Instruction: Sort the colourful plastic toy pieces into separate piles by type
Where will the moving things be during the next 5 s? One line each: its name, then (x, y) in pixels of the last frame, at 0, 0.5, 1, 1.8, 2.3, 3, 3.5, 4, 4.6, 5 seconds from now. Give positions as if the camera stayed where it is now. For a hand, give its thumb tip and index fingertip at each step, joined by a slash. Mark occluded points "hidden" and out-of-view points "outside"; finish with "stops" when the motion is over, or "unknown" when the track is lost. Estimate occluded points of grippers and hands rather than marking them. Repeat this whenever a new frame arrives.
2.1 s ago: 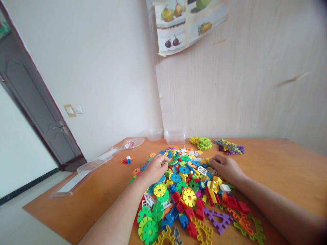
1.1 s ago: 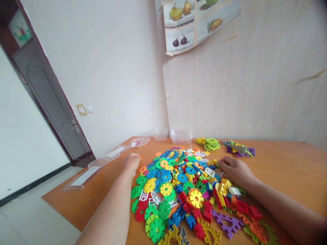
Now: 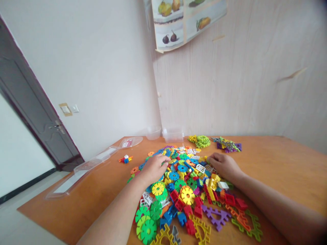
small yellow peg piece: hidden hidden hidden (165, 168) (139, 158) (134, 158) (131, 159) stops
small lime green block: hidden hidden hidden hidden hidden hidden hidden (163, 175) (140, 159) (133, 162)
left hand: (168, 163)/(173, 162) (167, 165)/(172, 166) (172, 178)/(178, 171) (168, 171)/(169, 171) (138, 160)/(137, 161) (132, 159)/(133, 157) (156, 167)/(158, 166) (168, 183)/(172, 177) (140, 160)/(140, 161) (131, 159)/(132, 160)

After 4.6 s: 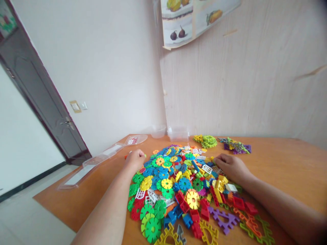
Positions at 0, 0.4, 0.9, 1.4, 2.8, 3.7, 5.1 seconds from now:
small lime green block: (145, 156) (138, 159) (136, 157) stops
left hand: (145, 157)/(145, 159) (136, 156)/(137, 156) (138, 155)/(139, 153) (173, 170)/(175, 167) (177, 168)/(179, 161) outside/(188, 183) (180, 162)/(178, 160)
right hand: (215, 160)/(218, 167) (215, 160)/(218, 167) (215, 160)/(219, 167) (215, 160)/(218, 167) (215, 155)/(218, 163) (212, 155)/(214, 165) (213, 238)/(210, 229)

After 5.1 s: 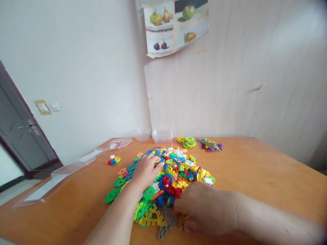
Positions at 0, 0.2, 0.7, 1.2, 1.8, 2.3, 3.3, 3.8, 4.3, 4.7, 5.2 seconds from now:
yellow arch-shaped toothed piece: (183, 220) (178, 220) (189, 154) (214, 141) (212, 142) (211, 144) (212, 141) (213, 142) (215, 145) stops
right hand: (188, 226)/(186, 219) (183, 223)/(186, 219) (193, 152)/(192, 151) (221, 141)/(224, 141) (219, 147)/(219, 144) (216, 148)/(216, 145) (206, 150)/(204, 147) (200, 155)/(205, 158) (194, 180)/(190, 170) (182, 166)/(177, 158) (204, 185)/(208, 179)

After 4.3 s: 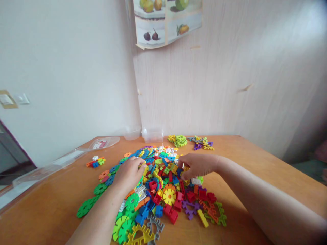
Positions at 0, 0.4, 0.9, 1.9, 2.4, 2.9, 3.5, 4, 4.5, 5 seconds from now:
orange toothed frame piece: (211, 211) (211, 211) (211, 211) (199, 196) (194, 190) (208, 150) (204, 149) stops
lime green square toothed frame: (217, 214) (217, 214) (217, 214) (217, 214) (217, 214) (217, 214) (217, 214) (217, 214) (212, 208) (213, 196)
left hand: (145, 165)/(145, 165) (153, 164)/(154, 166) (153, 166)/(153, 167) (153, 166)/(153, 168) (153, 167)/(154, 168) (153, 167)/(153, 168) (153, 166)/(154, 168) (153, 166)/(154, 167) (152, 167)/(153, 168) (147, 169)/(150, 169)
right hand: (184, 181)/(181, 170) (172, 167)/(167, 158) (195, 187)/(198, 180) (212, 224)/(204, 203) (202, 189)/(204, 194) (211, 150)/(215, 151) (210, 147)/(215, 148) (218, 208)/(214, 190) (216, 216)/(207, 196) (212, 195)/(206, 186)

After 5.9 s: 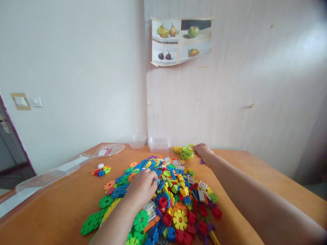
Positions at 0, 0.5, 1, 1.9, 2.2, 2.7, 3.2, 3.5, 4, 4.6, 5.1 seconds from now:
left hand: (154, 182)/(157, 184) (154, 183)/(156, 187) (153, 175)/(155, 178) (147, 170)/(149, 170) (148, 171)/(150, 171) (147, 171)/(150, 172) (148, 172)/(150, 170) (148, 173)/(151, 168) (152, 172)/(155, 172) (164, 175)/(167, 176) (166, 175)/(169, 176)
right hand: (190, 146)/(192, 150) (187, 145)/(187, 145) (175, 154)/(175, 157) (163, 168)/(167, 175) unknown

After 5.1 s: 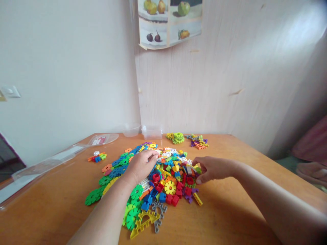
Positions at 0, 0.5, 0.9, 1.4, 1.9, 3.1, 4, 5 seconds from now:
small red stick piece: hidden hidden hidden hidden (166, 164) (78, 168) hidden (87, 167)
left hand: (158, 156)/(161, 157) (158, 155)/(160, 156) (159, 157)/(161, 160) (160, 158)/(163, 159) (167, 163)/(168, 163) (88, 164)/(88, 165) (101, 160)/(102, 160) (154, 175)/(154, 176)
right hand: (200, 183)/(193, 167) (192, 164)/(189, 163) (188, 165)/(185, 165) (184, 164)/(187, 166) (172, 166)/(173, 168) (187, 152)/(189, 156) stops

